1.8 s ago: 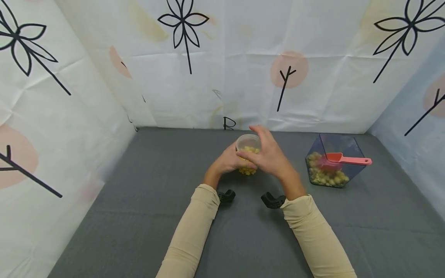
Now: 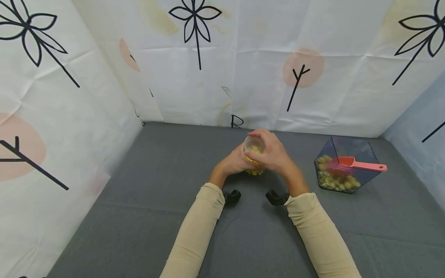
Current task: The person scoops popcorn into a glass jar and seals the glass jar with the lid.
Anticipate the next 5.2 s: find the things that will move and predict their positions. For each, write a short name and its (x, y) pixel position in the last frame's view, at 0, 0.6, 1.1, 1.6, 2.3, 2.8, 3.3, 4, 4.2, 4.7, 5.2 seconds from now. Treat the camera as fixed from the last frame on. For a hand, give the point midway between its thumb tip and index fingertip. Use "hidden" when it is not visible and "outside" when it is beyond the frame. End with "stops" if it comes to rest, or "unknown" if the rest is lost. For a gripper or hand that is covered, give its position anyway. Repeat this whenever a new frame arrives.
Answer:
right hand: (246, 143) (248, 144) (251, 147) (252, 144) (253, 141) (255, 140) (255, 140) (252, 141) stops

